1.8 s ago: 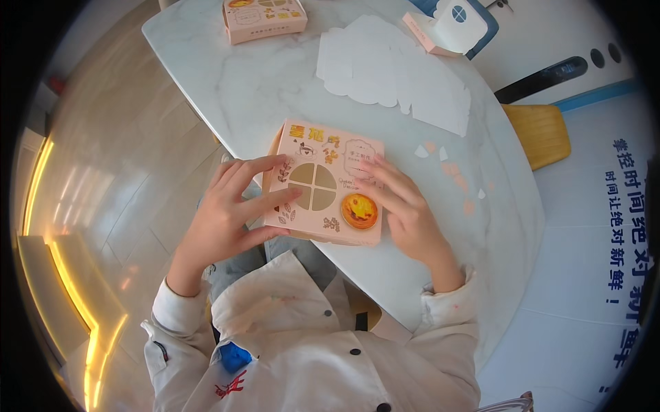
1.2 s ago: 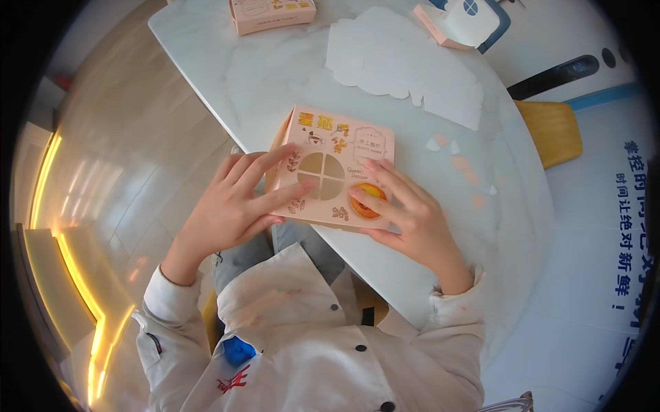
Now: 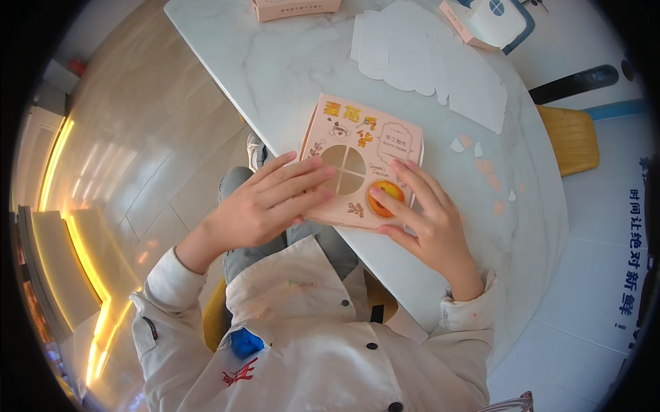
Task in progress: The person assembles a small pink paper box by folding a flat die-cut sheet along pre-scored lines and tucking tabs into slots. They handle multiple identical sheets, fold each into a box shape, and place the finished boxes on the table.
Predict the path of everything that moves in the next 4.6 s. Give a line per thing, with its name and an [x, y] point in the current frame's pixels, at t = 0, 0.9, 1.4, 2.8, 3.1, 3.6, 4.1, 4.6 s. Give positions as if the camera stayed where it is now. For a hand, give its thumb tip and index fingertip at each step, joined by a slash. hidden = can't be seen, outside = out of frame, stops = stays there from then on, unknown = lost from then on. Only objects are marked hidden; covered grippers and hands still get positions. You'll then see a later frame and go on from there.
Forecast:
pink printed paper box: [359, 163] [369, 169] [356, 229] [422, 168] [427, 170] [426, 168] [387, 142] outside
left hand: [308, 221]/[322, 191] [314, 181]/[312, 144] [325, 162]/[311, 173] [365, 211]/[392, 186] [373, 218]/[379, 204] [381, 221]/[410, 185] [350, 160]/[322, 109] outside
right hand: [382, 228]/[377, 195] [345, 226]/[313, 158] [339, 168]/[345, 149] [396, 219]/[390, 208] [399, 220]/[394, 209] [392, 244]/[389, 216] [411, 197]/[441, 157] [559, 397]/[539, 395]

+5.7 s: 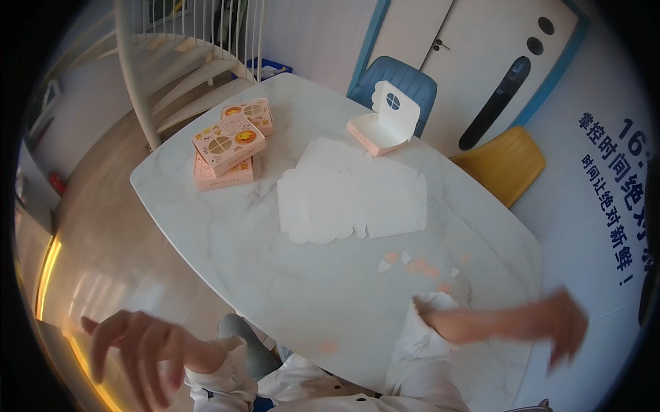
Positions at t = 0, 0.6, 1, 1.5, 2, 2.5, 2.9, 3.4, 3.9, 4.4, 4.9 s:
pink printed paper box: [382, 126] [380, 132] [342, 199] [314, 312] [296, 297] [256, 280] [308, 290] [316, 296] [317, 308] [320, 309] [314, 314]
small pink and white paper scraps: [421, 267] [421, 267] [421, 267] [421, 267] [421, 267] [421, 267] [421, 267] [454, 282] stops
left hand: [85, 318]/[103, 383] [294, 288]/[297, 281] [270, 278]/[241, 244] [269, 291]/[267, 262] [248, 286]/[249, 287] [197, 268]/[207, 273] [252, 272]/[259, 281] [272, 278]/[264, 257] [274, 279]/[275, 274] [283, 297]/[279, 274] [276, 313]/[286, 279]
right hand: [508, 305]/[506, 282] [369, 165]/[370, 159] [360, 267]/[358, 268] [371, 291]/[369, 268] [360, 292]/[360, 274] [380, 336]/[385, 301] [360, 290]/[367, 254] [421, 286]/[431, 261] [378, 295]/[369, 279] [358, 298]/[357, 285] [360, 310]/[343, 293]

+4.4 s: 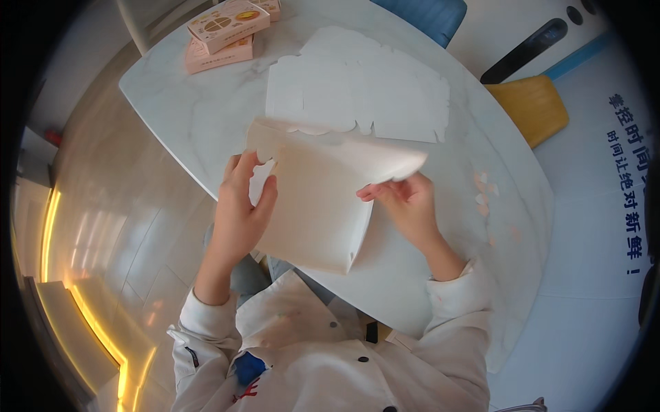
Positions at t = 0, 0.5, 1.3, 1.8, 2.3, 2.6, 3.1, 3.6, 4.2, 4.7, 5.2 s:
pink printed paper box: [318, 196] [311, 204] [324, 216] [319, 213] [314, 201] [315, 198] [319, 200] [317, 188] [325, 170] [322, 167] [312, 172]
left hand: [272, 180]/[269, 147] [262, 203]/[278, 155] [281, 267]/[276, 225] [287, 266]/[283, 230] [270, 255]/[280, 238] [261, 254]/[274, 242] [265, 254]/[278, 239] [274, 249]/[289, 234] [327, 254]/[342, 228] [330, 249]/[339, 232] [324, 241]/[330, 229]
right hand: [368, 188]/[369, 170] [369, 209]/[349, 181] [360, 211]/[346, 174] [365, 240]/[346, 194] [361, 254]/[338, 226] [356, 258]/[339, 232] [374, 236]/[354, 228] [363, 240]/[346, 228] [360, 233]/[351, 215] [360, 231]/[349, 215] [359, 231]/[360, 225]

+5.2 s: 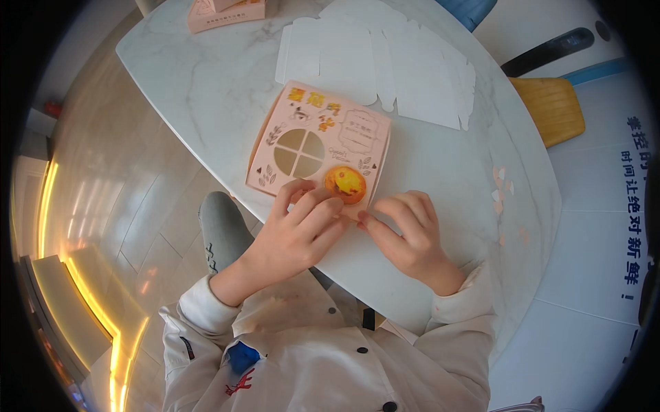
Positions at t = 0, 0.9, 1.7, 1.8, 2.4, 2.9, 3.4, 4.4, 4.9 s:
pink printed paper box: [320, 149] [222, 125] outside stops
flat white die-cut sheet: [376, 69] [376, 69] [376, 69] [376, 69] [362, 139] [340, 157] [368, 121] [361, 116] [359, 115]
left hand: [328, 230]/[336, 218] [156, 195]/[134, 165] [313, 91]/[308, 51] [316, 111]/[318, 68] [319, 298]/[337, 248] [277, 257]/[281, 250] [352, 234]/[353, 227] [343, 219]/[353, 195] [335, 216]/[350, 201]
right hand: [367, 223]/[370, 217] [338, 235]/[351, 172] [338, 225]/[348, 176] [337, 223]/[347, 175] [327, 264]/[321, 203] [358, 256]/[372, 232] [415, 189]/[399, 175] [421, 187]/[412, 165] [431, 181]/[423, 165]

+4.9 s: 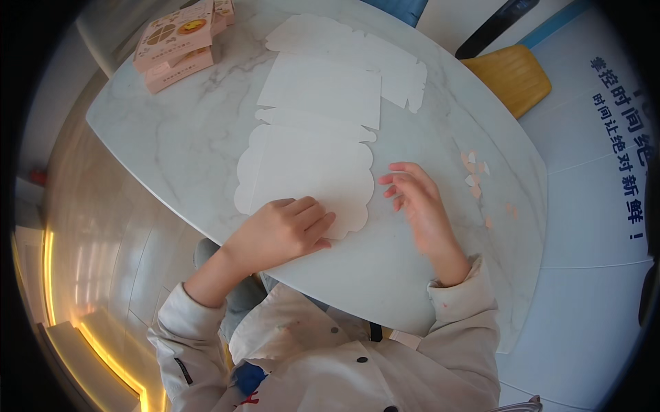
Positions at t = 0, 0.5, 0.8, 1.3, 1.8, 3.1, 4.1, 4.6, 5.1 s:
flat white die-cut sheet: [313, 137] [309, 127] [311, 106] [397, 150] [428, 142] [415, 121] [412, 116] [421, 128] [419, 130]
flat white die-cut sheet: hidden hidden [346, 171] [349, 76] stops
left hand: [313, 236]/[323, 219] [319, 220]/[344, 196] [305, 172]/[312, 140] [388, 228]/[418, 202] [390, 157]/[389, 155] [390, 167]/[393, 155] [391, 171]/[394, 161] [401, 187]/[404, 175] [400, 193]/[402, 174]
right hand: [397, 181]/[387, 168] [390, 200]/[389, 198] [331, 247]/[325, 202] [436, 199]/[432, 172] [440, 196]/[435, 175] [464, 195]/[451, 172] [451, 194]/[449, 180] [442, 195]/[439, 184] [450, 196]/[434, 176]

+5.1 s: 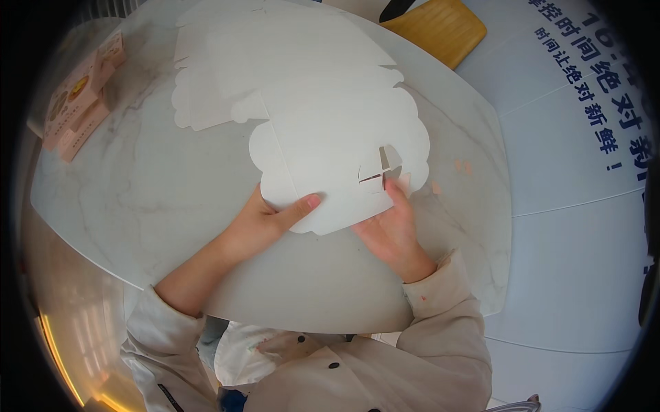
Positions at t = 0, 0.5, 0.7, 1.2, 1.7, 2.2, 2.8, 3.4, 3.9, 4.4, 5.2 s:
flat white die-cut sheet: [330, 111] [333, 113] [349, 118] [329, 108] [328, 113] [325, 116] [324, 122] [321, 126] [326, 130] [324, 124] [320, 125]
left hand: [316, 194]/[318, 169] [315, 192]/[319, 171] [318, 198]/[320, 171] [315, 192]/[313, 168] [318, 203]/[325, 180] [318, 210]/[325, 191] [321, 217]/[328, 199] [324, 222]/[325, 208] [323, 213]/[329, 200] [321, 211]/[327, 201] [322, 216]/[322, 201]
right hand: [384, 178]/[360, 159] [384, 177]/[363, 152] [388, 188]/[366, 154] [379, 189]/[360, 170] [359, 193]/[356, 175] [375, 177]/[393, 149] [399, 165]/[408, 150] [386, 167]/[385, 155] [395, 164]/[399, 163] [398, 165]/[410, 145] [389, 178]/[379, 155]

